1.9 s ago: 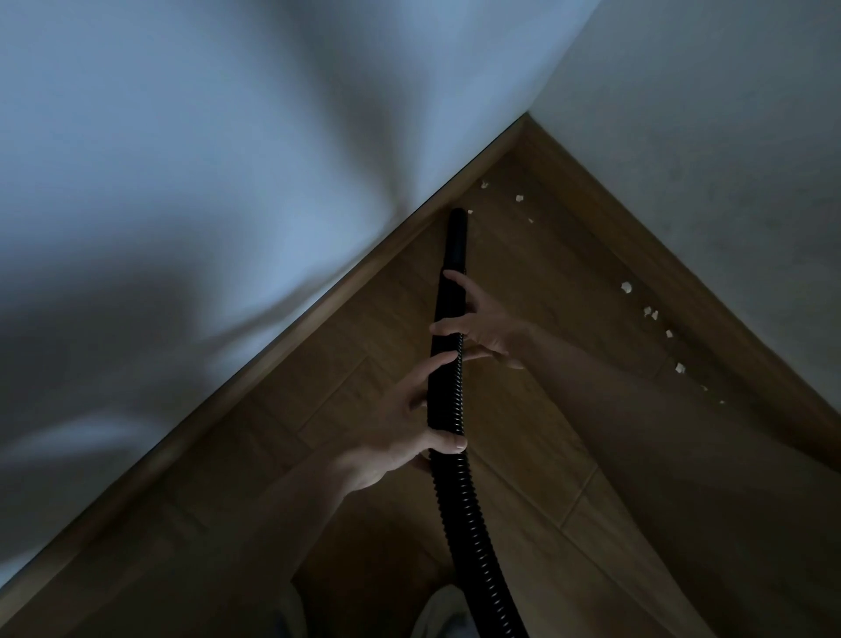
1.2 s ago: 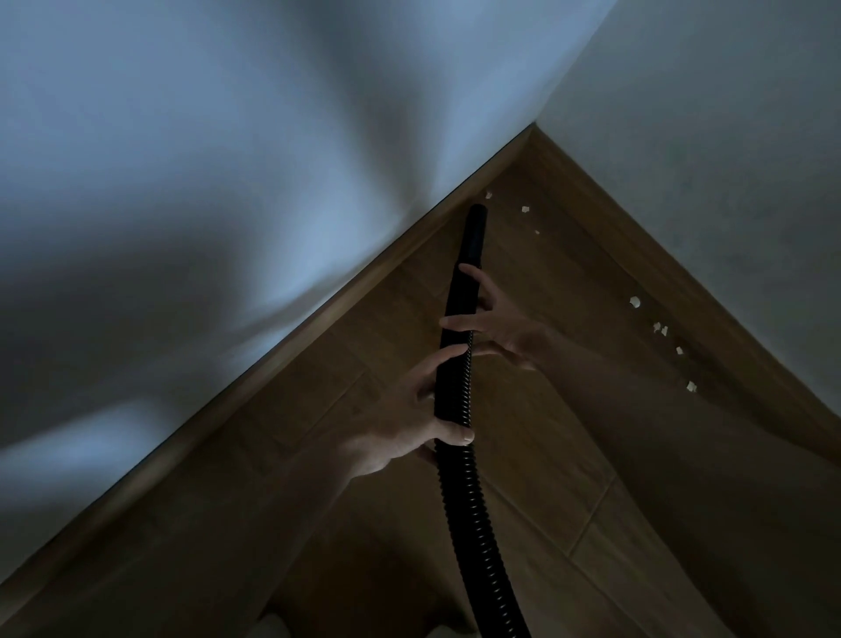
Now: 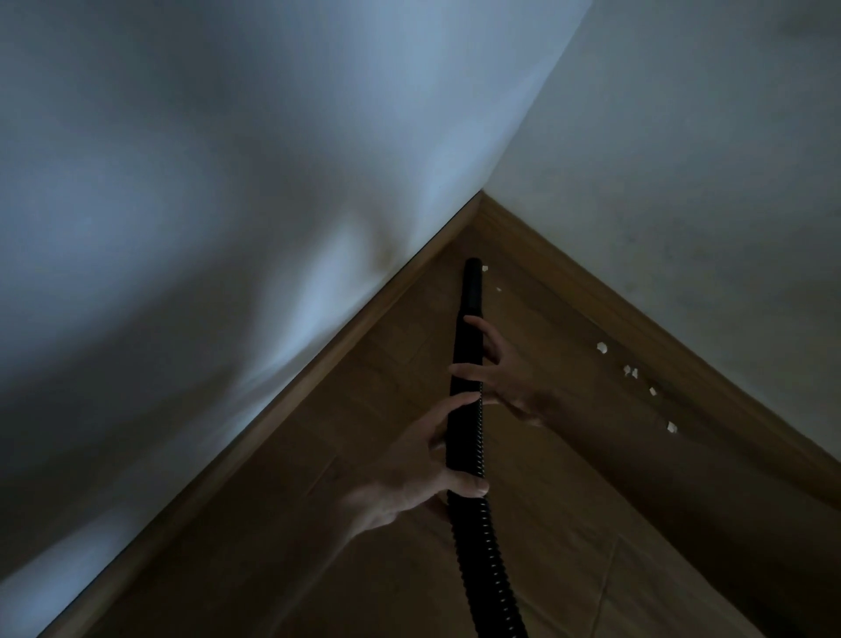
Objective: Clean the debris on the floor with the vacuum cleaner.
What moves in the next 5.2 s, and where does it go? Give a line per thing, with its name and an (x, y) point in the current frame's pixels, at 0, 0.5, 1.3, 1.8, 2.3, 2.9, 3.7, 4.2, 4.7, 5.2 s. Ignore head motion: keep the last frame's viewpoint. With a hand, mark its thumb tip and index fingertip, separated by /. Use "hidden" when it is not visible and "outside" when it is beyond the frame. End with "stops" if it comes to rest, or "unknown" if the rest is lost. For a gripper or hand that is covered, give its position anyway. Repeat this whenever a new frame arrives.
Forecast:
black ribbed vacuum hose: (465, 447) (472, 458) (515, 486) (526, 505) (550, 531) (540, 528) (563, 533) (570, 531) (577, 546) (563, 518)
left hand: (488, 492)/(484, 393) (490, 515)/(497, 415) (533, 521)/(557, 438) (553, 529)/(587, 455) (585, 538)/(607, 490) (587, 543)/(620, 473) (640, 557)/(673, 493) (650, 559)/(683, 501) (656, 587)/(693, 532) (648, 542)/(677, 481)
right hand: (447, 371)/(459, 319) (464, 387)/(479, 334) (524, 404)/(544, 363) (543, 414)/(564, 378) (579, 433)/(597, 399) (570, 422)/(588, 389) (616, 432)/(630, 405) (629, 436)/(642, 411) (642, 464)/(658, 438) (619, 415)/(631, 390)

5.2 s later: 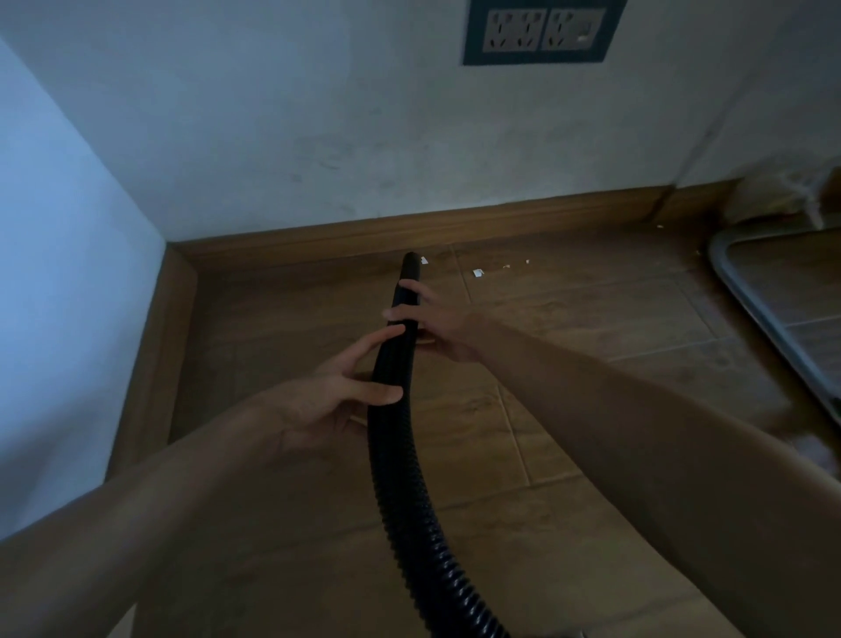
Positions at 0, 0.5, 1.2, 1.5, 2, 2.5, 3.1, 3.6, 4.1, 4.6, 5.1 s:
black ribbed vacuum hose: (390, 431) (397, 437) (392, 443) (402, 422) (430, 432) (436, 443) (449, 414) (474, 391) (533, 386) (574, 380) (619, 371)
left hand: (402, 401)/(414, 331) (415, 418)/(426, 343) (406, 432)/(416, 350) (420, 393)/(423, 320) (447, 406)/(465, 337) (458, 415)/(477, 347) (492, 386)/(508, 326) (539, 373)/(542, 315) (639, 364)/(615, 320) (685, 360)/(655, 314) (703, 349)/(712, 311)
right hand: (380, 316)/(392, 286) (392, 328)/(405, 293) (386, 332)/(407, 298) (393, 305)/(413, 280) (442, 317)/(460, 293) (452, 321)/(475, 297) (475, 302)/(496, 282) (502, 292)/(517, 274) (563, 302)/(578, 280) (612, 298)/(628, 280) (669, 292)/(685, 276)

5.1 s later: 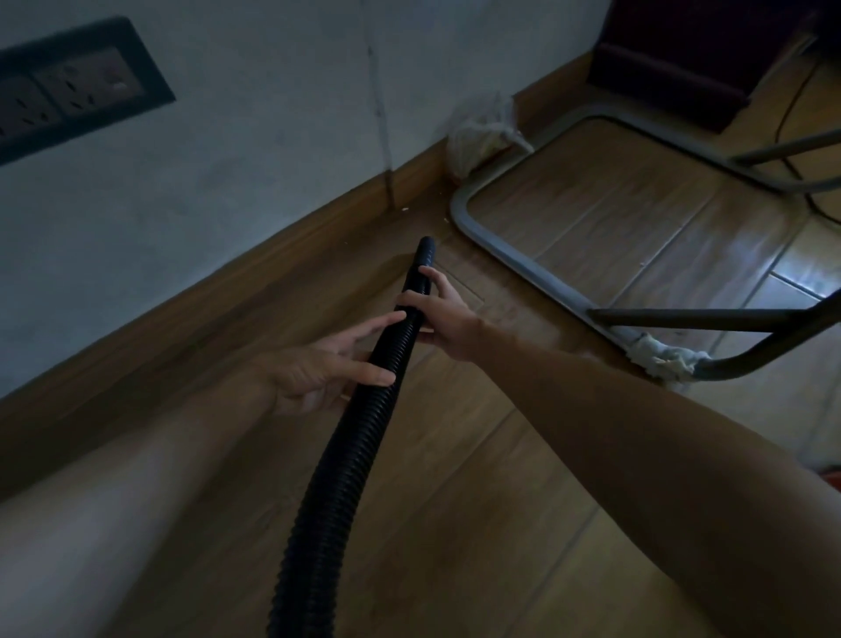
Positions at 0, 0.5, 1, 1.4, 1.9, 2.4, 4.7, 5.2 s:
black ribbed vacuum hose: (365, 421) (386, 387) (378, 368) (357, 360) (364, 352) (380, 353) (219, 470) (238, 510)
left hand: (391, 386)/(410, 320) (427, 338)/(439, 280) (419, 315)/(425, 259) (396, 304)/(403, 254) (405, 317)/(423, 260) (420, 324)/(441, 271) unknown
right hand: (391, 302)/(411, 270) (416, 269)/(436, 244) (403, 252)/(419, 231) (382, 244)/(397, 225) (396, 253)/(417, 230) (416, 261)/(437, 237) (242, 366)/(263, 328) (280, 378)/(306, 328)

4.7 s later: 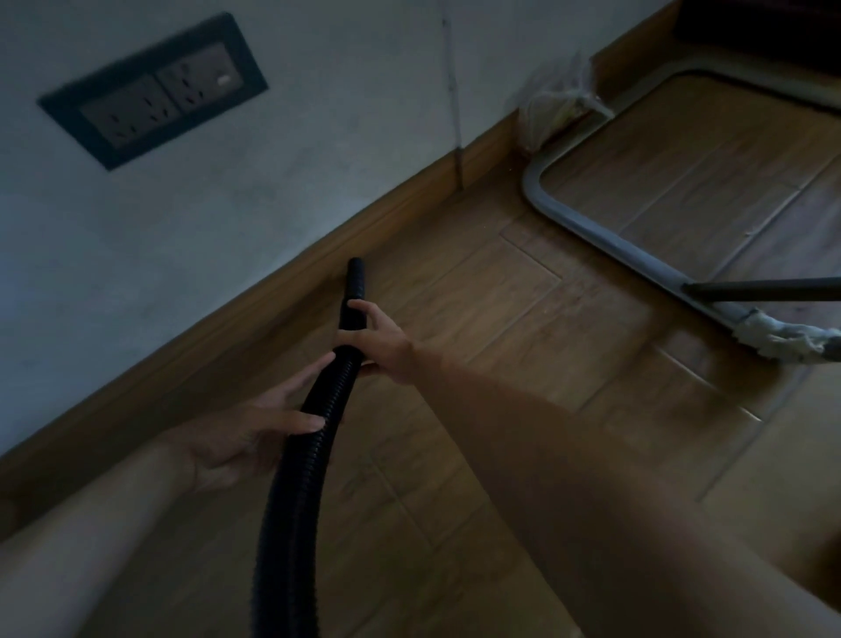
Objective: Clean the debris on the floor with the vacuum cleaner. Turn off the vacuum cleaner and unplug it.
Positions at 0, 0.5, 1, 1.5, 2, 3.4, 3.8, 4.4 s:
black ribbed vacuum hose: (311, 437) (331, 477) outside hidden hidden hidden hidden hidden
right hand: (330, 340)/(345, 306) (367, 350)/(388, 304) (389, 327)/(440, 246) (488, 360)/(581, 217) unknown

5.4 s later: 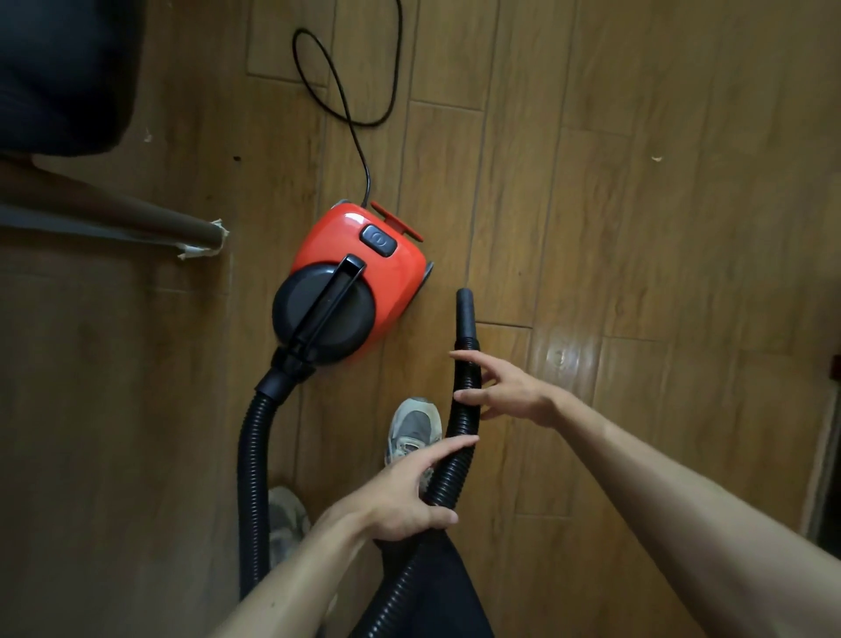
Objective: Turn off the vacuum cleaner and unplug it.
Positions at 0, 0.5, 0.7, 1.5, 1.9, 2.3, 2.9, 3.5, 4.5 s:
black ribbed vacuum hose: (420, 546) (428, 577) (416, 631) (447, 607) (463, 568) (462, 539) (547, 633) (547, 633) hidden
left hand: (460, 517)/(482, 432) (472, 551)/(492, 459) (477, 553)/(506, 479) (519, 504)/(526, 457) (533, 479)/(539, 430) (524, 465)/(523, 421) (541, 413)/(444, 335) unknown
right hand: (455, 397)/(448, 355) (477, 423)/(475, 362) (485, 439)/(486, 373) (532, 438)/(524, 377) (553, 418)/(540, 367) (544, 410)/(543, 363) (621, 340)/(595, 236) unknown

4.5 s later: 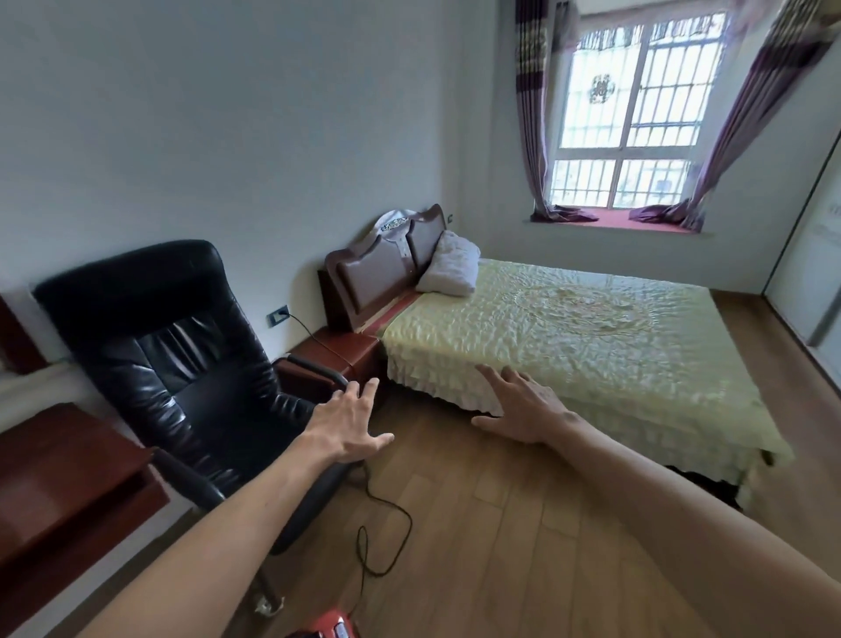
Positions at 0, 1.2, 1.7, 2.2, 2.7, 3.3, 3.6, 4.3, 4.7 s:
left hand: (395, 433)/(374, 372) (427, 337)/(406, 305) (402, 304)/(385, 279) (397, 273)/(379, 256) (361, 270)/(343, 258) (328, 277)/(308, 268) (314, 291)/(294, 285) (315, 322)/(297, 325) (320, 333)/(307, 335)
right hand: (471, 417)/(477, 358) (485, 316)/(483, 284) (443, 287)/(442, 262) (435, 257)/(431, 239) (390, 252)/(382, 237) (345, 260)/(336, 249) (323, 269)/(314, 261) (309, 308)/(300, 306) (288, 313)/(287, 313)

